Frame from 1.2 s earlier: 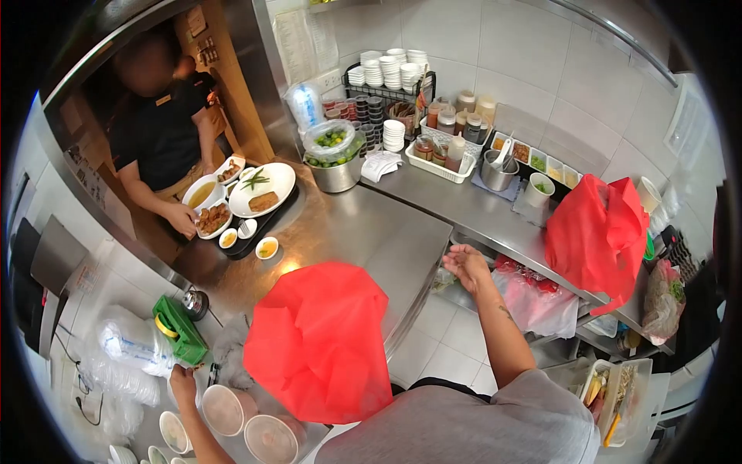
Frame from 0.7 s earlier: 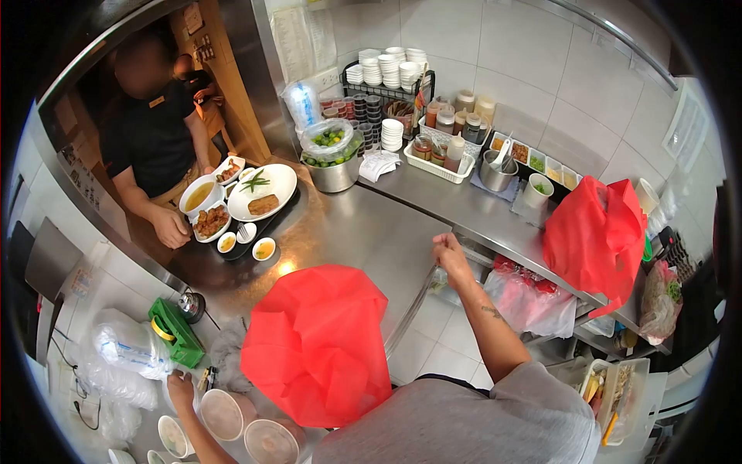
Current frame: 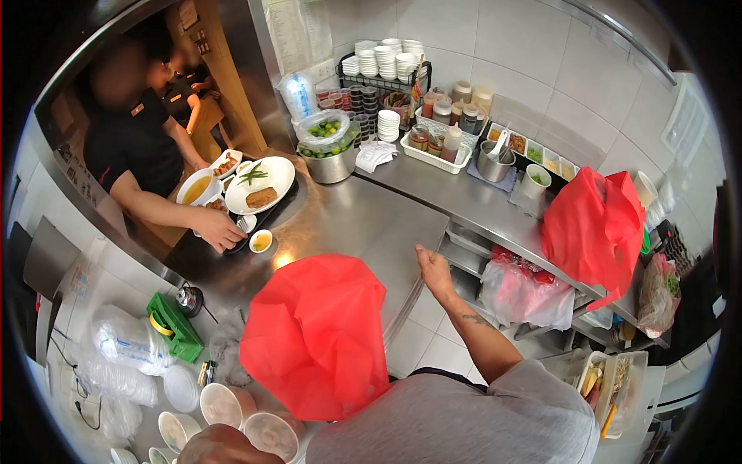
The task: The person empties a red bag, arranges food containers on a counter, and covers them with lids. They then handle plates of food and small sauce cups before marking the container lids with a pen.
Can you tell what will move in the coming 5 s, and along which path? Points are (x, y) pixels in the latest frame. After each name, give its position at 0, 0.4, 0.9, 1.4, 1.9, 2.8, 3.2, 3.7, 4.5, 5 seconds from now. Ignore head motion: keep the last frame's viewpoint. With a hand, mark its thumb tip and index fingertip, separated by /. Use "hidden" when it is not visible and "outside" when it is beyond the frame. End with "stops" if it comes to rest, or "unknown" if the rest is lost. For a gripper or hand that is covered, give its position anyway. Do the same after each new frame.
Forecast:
black marker pen: (210, 372) (210, 372) (210, 372) (210, 372) (210, 372) (210, 372) (210, 372) (213, 370) (183, 416) (184, 413)
right hand: (417, 247)/(422, 267) (404, 258)/(402, 253) (324, 341)/(294, 302) (310, 363)/(293, 346) (302, 368)/(282, 342) (255, 454)/(227, 437) (231, 434)/(216, 418) (229, 435)/(217, 420) (189, 442)/(197, 438) (214, 386)/(224, 378)

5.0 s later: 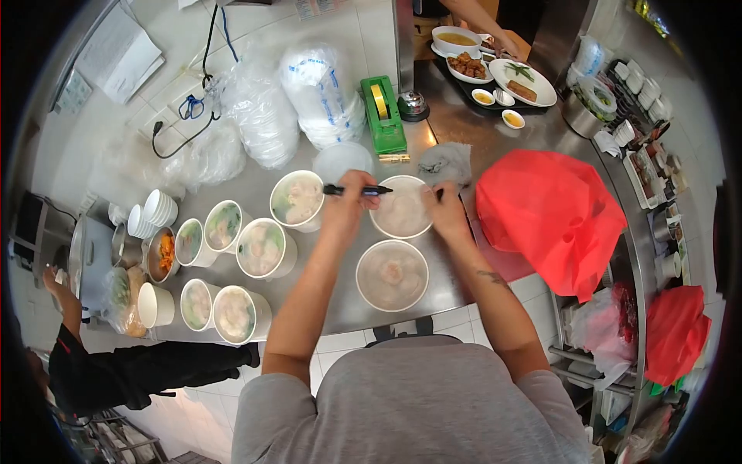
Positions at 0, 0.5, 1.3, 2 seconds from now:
black marker pen: (356, 190) (346, 204) (348, 205) (356, 205)
left hand: (352, 171)/(366, 181) (365, 202)/(359, 202) (369, 204)/(363, 202) (377, 203)/(370, 203)
right hand: (430, 188)/(440, 189) (404, 192)/(415, 201) stops

